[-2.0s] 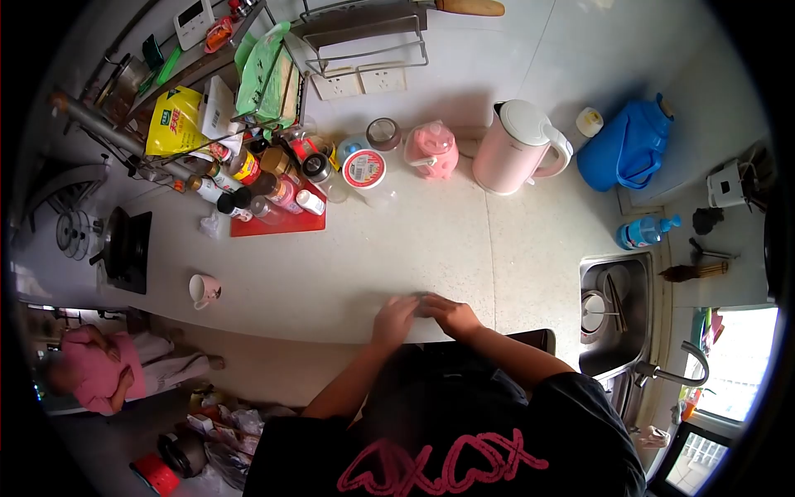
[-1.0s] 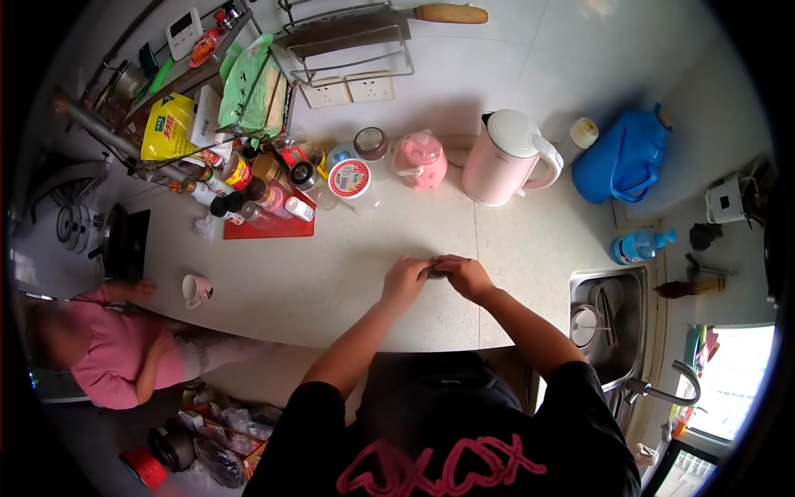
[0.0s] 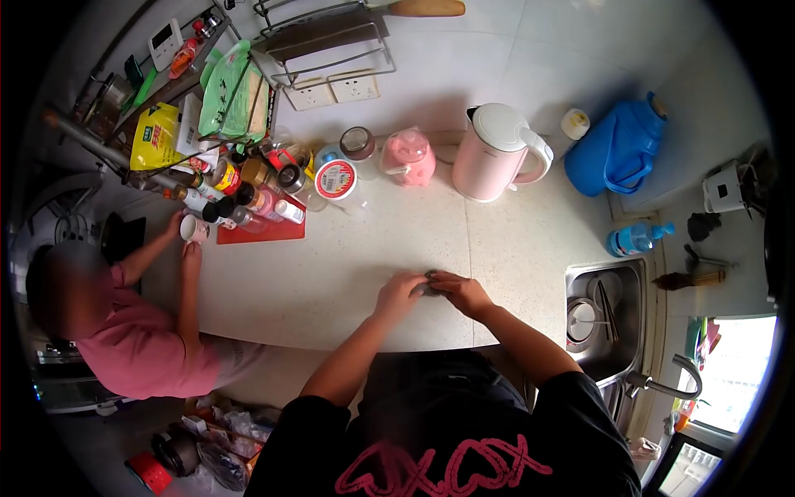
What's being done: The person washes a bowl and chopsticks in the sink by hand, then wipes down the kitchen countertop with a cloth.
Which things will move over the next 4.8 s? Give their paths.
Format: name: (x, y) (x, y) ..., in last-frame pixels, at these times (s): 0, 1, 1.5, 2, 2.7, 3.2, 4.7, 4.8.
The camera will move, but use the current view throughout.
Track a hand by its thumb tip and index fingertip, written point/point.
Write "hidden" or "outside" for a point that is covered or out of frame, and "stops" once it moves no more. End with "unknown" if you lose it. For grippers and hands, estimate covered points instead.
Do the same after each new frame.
small grey cloth: (430, 285) (434, 345) (463, 248) (463, 252) (464, 305) (462, 330) (497, 239) (498, 247)
left hand: (419, 292)/(425, 279) (426, 356)/(430, 344) (453, 253)/(458, 240) (453, 259)/(459, 247) (454, 313)/(460, 303) (451, 338)/(458, 328) (485, 244)/(493, 233) (487, 250)/(494, 239)
right hand: (444, 291)/(431, 284) (450, 356)/(436, 352) (477, 253)/(466, 244) (478, 256)/(468, 252) (478, 313)/(471, 307) (472, 336)/(469, 331) (513, 246)/(505, 237) (514, 253)/(504, 244)

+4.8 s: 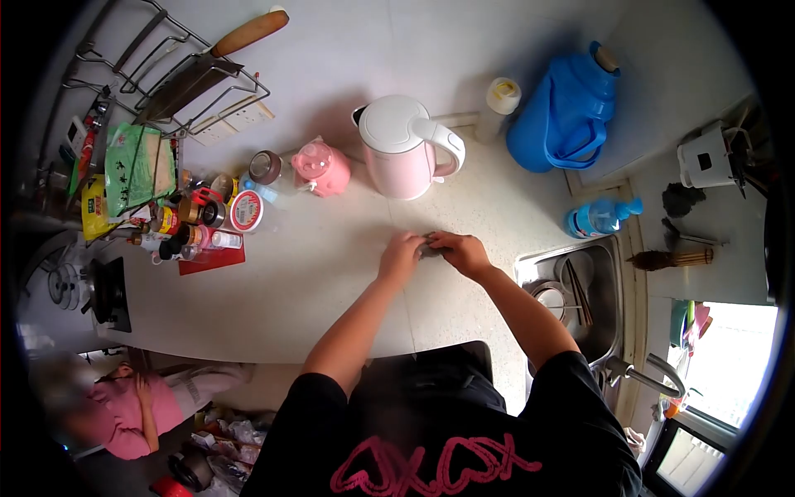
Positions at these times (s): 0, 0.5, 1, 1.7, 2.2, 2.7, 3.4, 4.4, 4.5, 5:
small grey cloth: (427, 247) (435, 306) (434, 359) (468, 232) (479, 274) (486, 350) (497, 224) (508, 336) (510, 345) (487, 321)
left hand: (416, 252)/(423, 239) (426, 313)/(432, 302) (429, 364)/(434, 354) (458, 239)/(465, 224) (467, 287)/(475, 277) (474, 364)/(477, 356) (486, 231)/(498, 216) (495, 349)/(505, 339) (496, 357)/(507, 348) (472, 326)/(482, 319)
right hand: (446, 252)/(433, 244) (454, 314)/(444, 308) (456, 364)/(445, 360) (484, 235)/(474, 228) (493, 286)/(485, 277) (500, 359)/(492, 359) (511, 225)/(502, 220) (519, 347)/(513, 347) (521, 358)/(513, 355) (505, 329)/(493, 324)

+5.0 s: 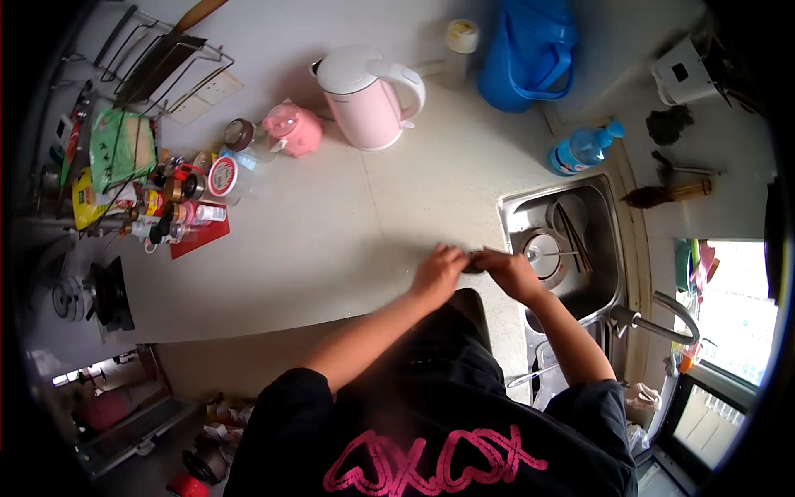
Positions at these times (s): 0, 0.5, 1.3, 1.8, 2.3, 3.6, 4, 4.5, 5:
small grey cloth: (472, 262) (394, 206) (393, 299) (289, 271) (261, 268) (259, 294) (244, 276) (245, 278) (249, 293)
left hand: (456, 269)/(466, 260) (380, 219)/(389, 209) (386, 305)/(394, 299) (281, 277)/(287, 264) (261, 265)/(262, 265) (252, 290)/(250, 289) (240, 276)/(240, 278) (247, 288)/(243, 277) (243, 301)/(243, 294)
right hand: (492, 269)/(479, 265) (411, 216)/(396, 212) (418, 304)/(394, 304) (303, 266)/(289, 271) (268, 270)/(256, 270) (261, 292)/(252, 291) (248, 275)/(242, 275) (252, 286)/(245, 280) (262, 301)/(251, 293)

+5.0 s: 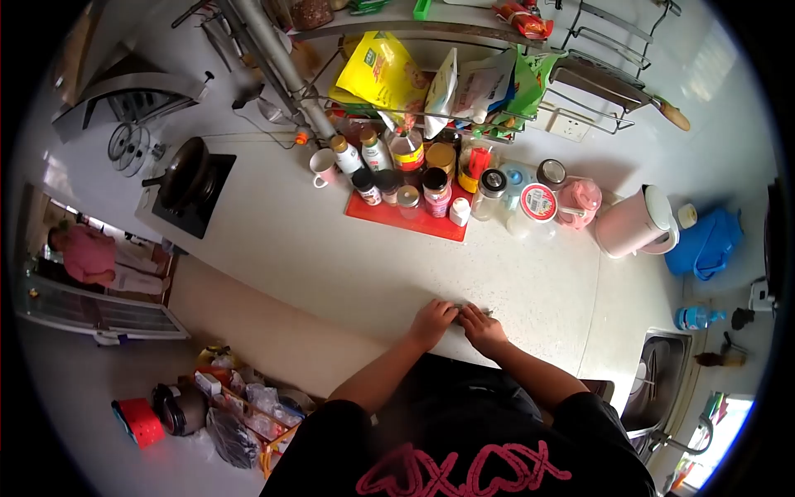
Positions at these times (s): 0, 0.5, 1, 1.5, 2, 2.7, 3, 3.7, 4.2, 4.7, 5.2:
small grey cloth: (461, 313) (412, 257) (408, 272) (379, 323) (368, 247) (353, 289) (348, 308) (340, 323) (298, 235) (304, 233) (292, 268)
left hand: (449, 317)/(455, 311) (401, 256)/(406, 252) (395, 280)/(400, 273) (368, 330)/(372, 326) (358, 245)/(361, 240) (343, 292)/(346, 286) (340, 317)/(343, 310) (331, 324)/(333, 320) (290, 240)/(293, 233) (297, 236)/(300, 228) (280, 270)/(285, 266)
right hand: (468, 327)/(462, 315) (423, 263)/(411, 253) (410, 289)/(407, 275) (388, 341)/(372, 328) (381, 253)/(368, 243) (362, 304)/(351, 290) (360, 320)/(349, 311) (349, 333)/(340, 325) (303, 240)/(293, 233) (309, 240)/(306, 232) (304, 282)/(295, 273)

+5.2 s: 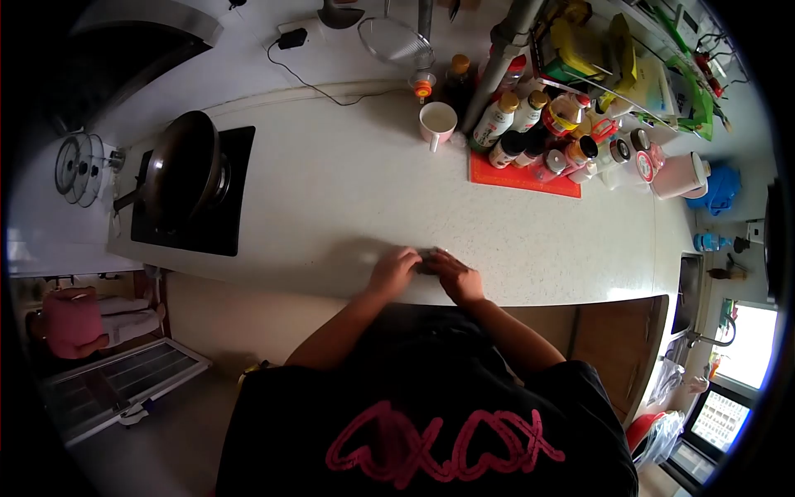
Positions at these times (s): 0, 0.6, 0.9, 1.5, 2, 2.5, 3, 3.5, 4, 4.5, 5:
small grey cloth: (427, 261) (427, 292) (424, 302) (378, 233) (376, 165) (371, 196) (362, 263) (358, 289) (351, 299) (290, 222) (299, 190)
left hand: (411, 268)/(418, 261) (415, 303)/(419, 294) (411, 310)/(417, 301) (365, 237)/(373, 225) (362, 170)/(373, 156) (358, 202)/(368, 191) (349, 269)/(360, 261) (347, 297)/(354, 290) (339, 304)/(346, 297) (282, 227)/(287, 218) (290, 193)/(296, 187)
right hand: (445, 273)/(431, 266) (442, 301)/(431, 296) (443, 310)/(430, 306) (395, 240)/(386, 231) (389, 170)/(380, 162) (386, 200)/(373, 191) (384, 274)/(369, 264) (376, 298)/(363, 295) (369, 308)/(355, 302) (303, 229)/(291, 219) (307, 197)/(302, 187)

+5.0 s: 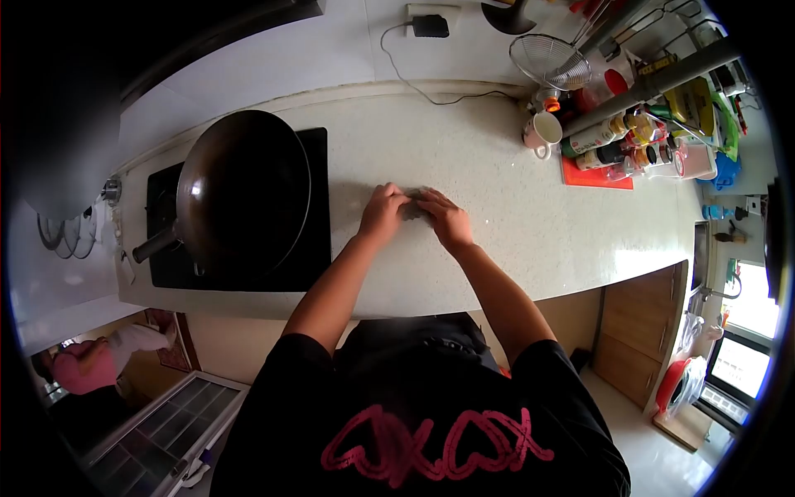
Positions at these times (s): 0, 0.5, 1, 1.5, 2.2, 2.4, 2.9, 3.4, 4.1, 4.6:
small grey cloth: (414, 204) (416, 249) (410, 303) (398, 320) (356, 205) (356, 226) (355, 300) (332, 311) (249, 309) (210, 304)
left hand: (400, 208)/(408, 201) (398, 255)/(411, 248) (397, 309)/(405, 307) (388, 328)/(393, 321) (343, 215)/(350, 204) (345, 236)/(348, 231) (346, 312)/(350, 304) (325, 322)/(329, 311) (242, 316)/(246, 307) (204, 310)/(205, 302)
right hand: (427, 212)/(420, 201) (438, 263)/(417, 252) (427, 319)/(417, 309) (420, 331)/(404, 324) (370, 221)/(354, 209) (366, 244)/(355, 232) (370, 314)/(357, 307) (347, 320)/(334, 317) (263, 315)/(253, 309) (222, 312)/(211, 303)

